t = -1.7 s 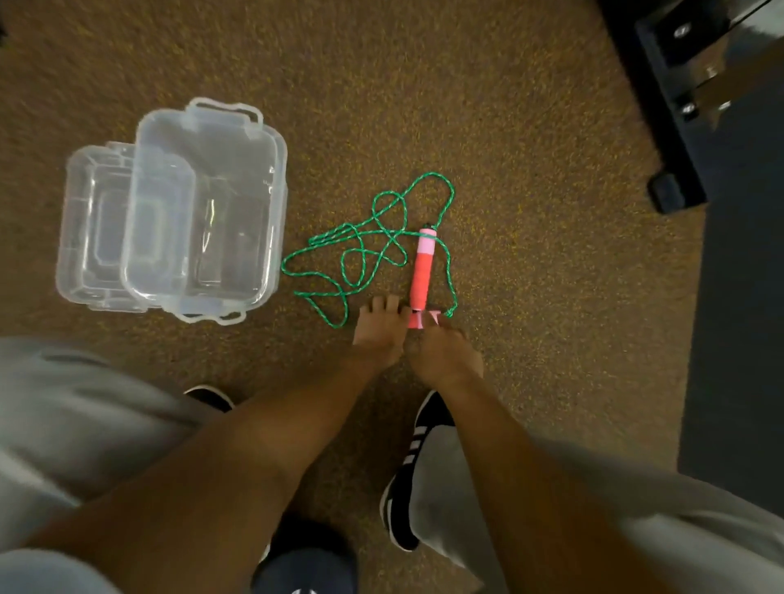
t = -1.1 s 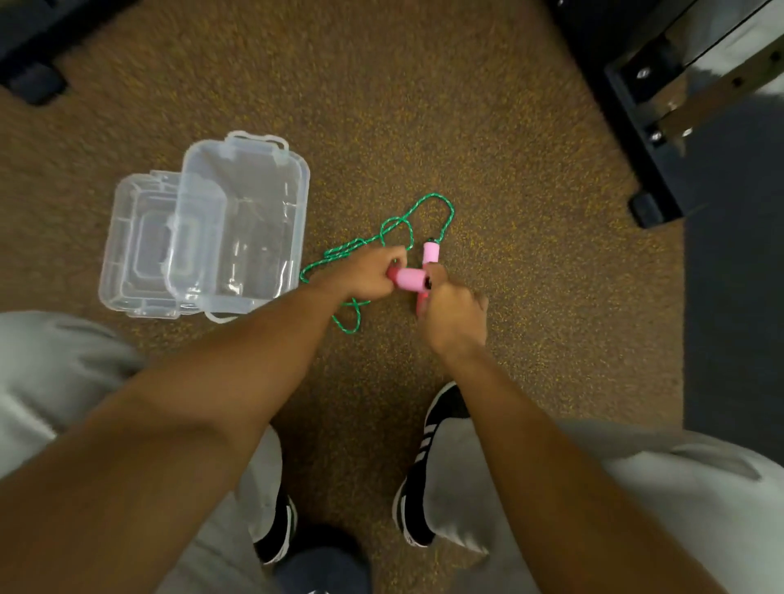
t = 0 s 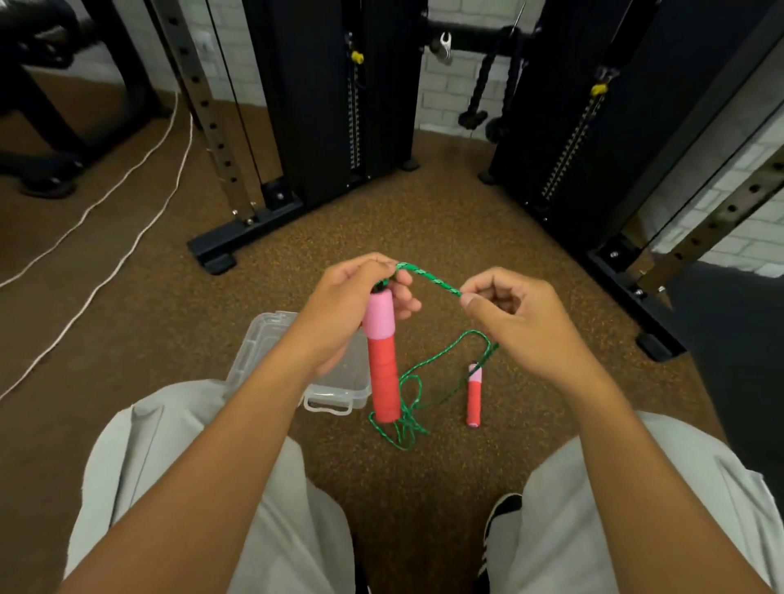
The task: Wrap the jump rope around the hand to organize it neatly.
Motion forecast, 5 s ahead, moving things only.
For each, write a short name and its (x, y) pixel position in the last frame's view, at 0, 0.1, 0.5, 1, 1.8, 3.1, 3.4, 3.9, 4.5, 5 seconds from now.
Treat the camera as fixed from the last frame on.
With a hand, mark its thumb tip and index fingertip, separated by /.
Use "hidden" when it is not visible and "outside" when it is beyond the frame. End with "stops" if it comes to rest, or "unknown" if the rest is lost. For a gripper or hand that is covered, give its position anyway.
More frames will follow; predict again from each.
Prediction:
green jump rope with red and pink handles: (410, 361) (408, 357) (416, 364) (414, 351) (392, 352) (390, 349) (394, 350) (373, 337) (386, 353) (394, 348)
left hand: (389, 272)/(409, 286) (391, 277)/(412, 290) (418, 281)/(440, 296) (421, 277)/(428, 240) (402, 262)/(419, 236) (398, 287)/(425, 265) (405, 275)/(426, 259) (381, 250)/(381, 204) (388, 250)/(403, 228) (396, 242)/(426, 258)
right hand: (462, 301)/(460, 305) (462, 291)/(459, 296) (444, 277)/(439, 274) (428, 274)/(418, 269) (417, 299)/(390, 286) (416, 290)/(413, 278) (418, 287)/(415, 280) (384, 315)/(375, 321) (387, 310)/(383, 301) (418, 286)/(415, 275)

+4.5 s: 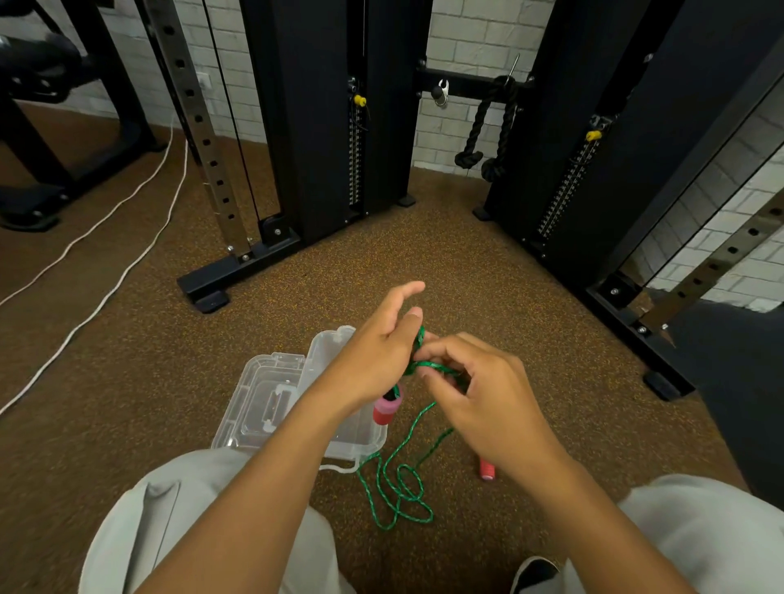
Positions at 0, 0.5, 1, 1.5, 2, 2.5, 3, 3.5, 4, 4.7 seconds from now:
green jump rope with red and pink handles: (414, 416) (422, 410) (408, 390) (410, 375) (432, 397) (432, 386) (409, 370) (420, 371) (438, 401) (421, 367)
left hand: (419, 305)/(432, 280) (430, 298)/(457, 311) (366, 258)/(406, 262) (381, 257)/(393, 243) (431, 292)/(447, 266) (398, 268)/(423, 254) (358, 259)/(381, 240) (393, 278)/(427, 254) (416, 284)/(470, 295) (330, 260)/(391, 257)
right hand: (420, 372)/(416, 362) (451, 344)/(447, 332) (421, 361)/(408, 379) (421, 374)/(438, 394) (468, 323)/(465, 338) (466, 343)/(453, 363) (415, 376)/(432, 392) (413, 373)/(426, 398) (449, 351)/(459, 359) (439, 361)/(430, 365)

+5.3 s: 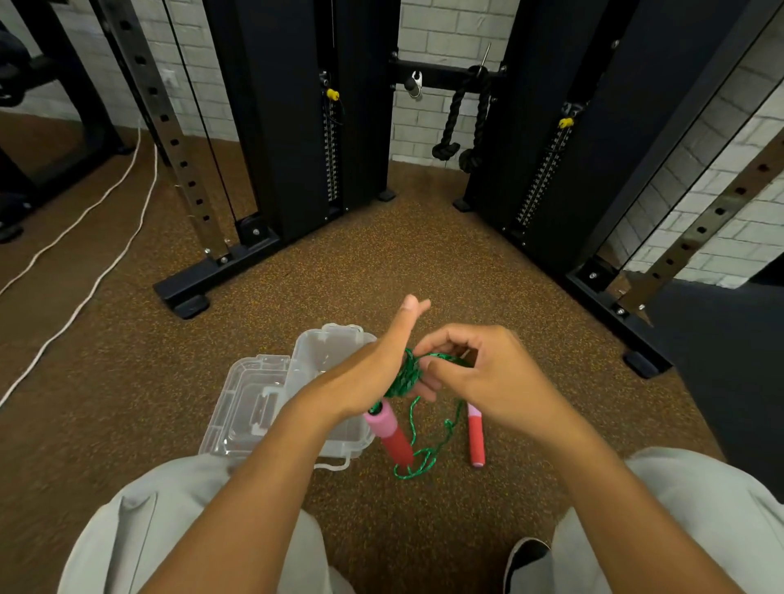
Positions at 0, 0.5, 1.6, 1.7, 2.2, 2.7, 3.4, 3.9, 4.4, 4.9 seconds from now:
green jump rope with red and pink handles: (407, 398) (418, 391) (394, 348) (409, 346) (423, 379) (425, 361) (414, 368) (418, 365) (430, 358) (411, 345)
left hand: (414, 297)/(441, 295) (367, 269)/(437, 293) (352, 262)/(361, 232) (378, 272)/(379, 234) (403, 284)/(443, 272) (329, 260)/(411, 258) (396, 284)/(393, 239) (379, 273)/(409, 253) (337, 258)/(413, 252) (325, 257)/(369, 239)
right hand: (422, 361)/(415, 356) (439, 335)/(434, 336) (419, 362)/(422, 372) (424, 357)/(426, 365) (439, 343)/(447, 349) (450, 328)/(445, 353) (405, 373)/(419, 393) (462, 309)/(452, 328) (460, 314)/(451, 339) (424, 362)/(430, 389)

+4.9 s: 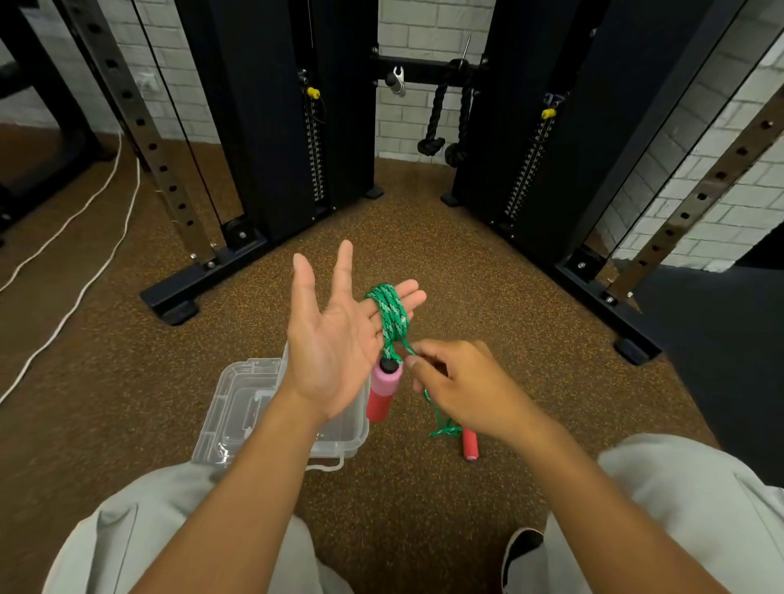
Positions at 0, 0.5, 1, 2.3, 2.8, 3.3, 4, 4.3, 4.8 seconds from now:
green jump rope with red and pink handles: (393, 343) (373, 334) (421, 359) (366, 338) (419, 377) (415, 378) (389, 352) (387, 348) (360, 319)
left hand: (300, 258)/(348, 238) (322, 260)/(335, 228) (383, 282)/(392, 247) (281, 255)/(312, 226) (375, 280)/(417, 270) (340, 264)/(431, 277) (285, 257)/(378, 253) (279, 258)/(371, 252) (243, 260)/(324, 240)
right hand: (408, 359)/(414, 386) (371, 388)/(398, 406) (421, 309)/(429, 312) (415, 369)/(395, 374) (422, 318)/(427, 335) (437, 303)/(425, 335) (432, 331)/(445, 323) (447, 298)/(442, 308) (424, 325)/(416, 348)

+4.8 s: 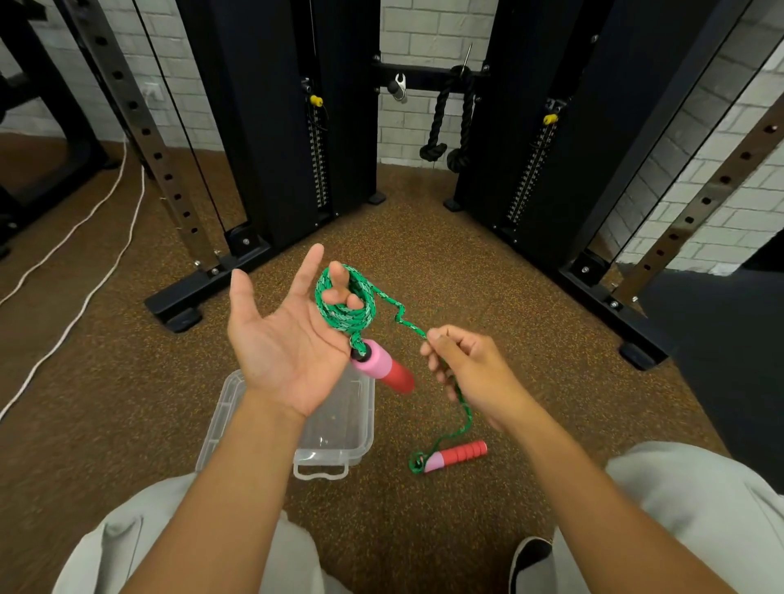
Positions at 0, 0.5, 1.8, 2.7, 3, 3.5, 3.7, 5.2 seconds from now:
green jump rope with red and pink handles: (365, 328) (344, 318) (410, 389) (362, 339) (386, 363) (412, 399) (414, 394) (412, 385)
left hand: (249, 270)/(329, 249) (226, 259)/(290, 242) (341, 269)/(429, 282) (298, 258)/(321, 234) (358, 272)/(376, 260) (388, 290)/(443, 304) (370, 277)/(441, 294) (410, 308)/(423, 286)
right hand: (429, 334)/(421, 357) (396, 365)/(400, 373) (431, 331)/(430, 334) (389, 384)/(397, 393) (419, 375)/(418, 381) (433, 357)/(433, 351) (439, 341)/(437, 338) (416, 371)/(401, 366)

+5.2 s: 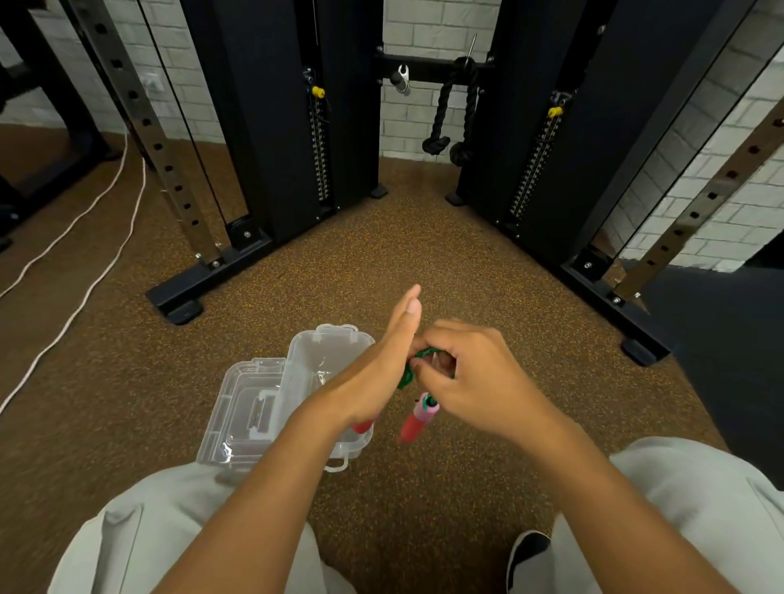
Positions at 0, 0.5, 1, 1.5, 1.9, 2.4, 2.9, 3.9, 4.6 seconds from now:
green jump rope with red and pink handles: (412, 377) (411, 381) (409, 376) (393, 338) (379, 334) (386, 356) (408, 386) (397, 394) (398, 383)
left hand: (410, 299)/(424, 278) (389, 280)/(434, 289) (339, 260)/(434, 282) (295, 247)/(373, 245) (304, 249)/(345, 237) (379, 275)/(394, 255) (400, 287)/(446, 314) (391, 281)/(433, 328) (417, 374)/(421, 327)
right hand: (416, 363)/(401, 359) (434, 344)/(435, 333) (440, 328)/(435, 325) (409, 355)/(396, 349) (399, 367)/(401, 376) (391, 376)/(382, 376) (437, 351)/(414, 349) (402, 384)/(400, 351) (406, 362)/(404, 343)

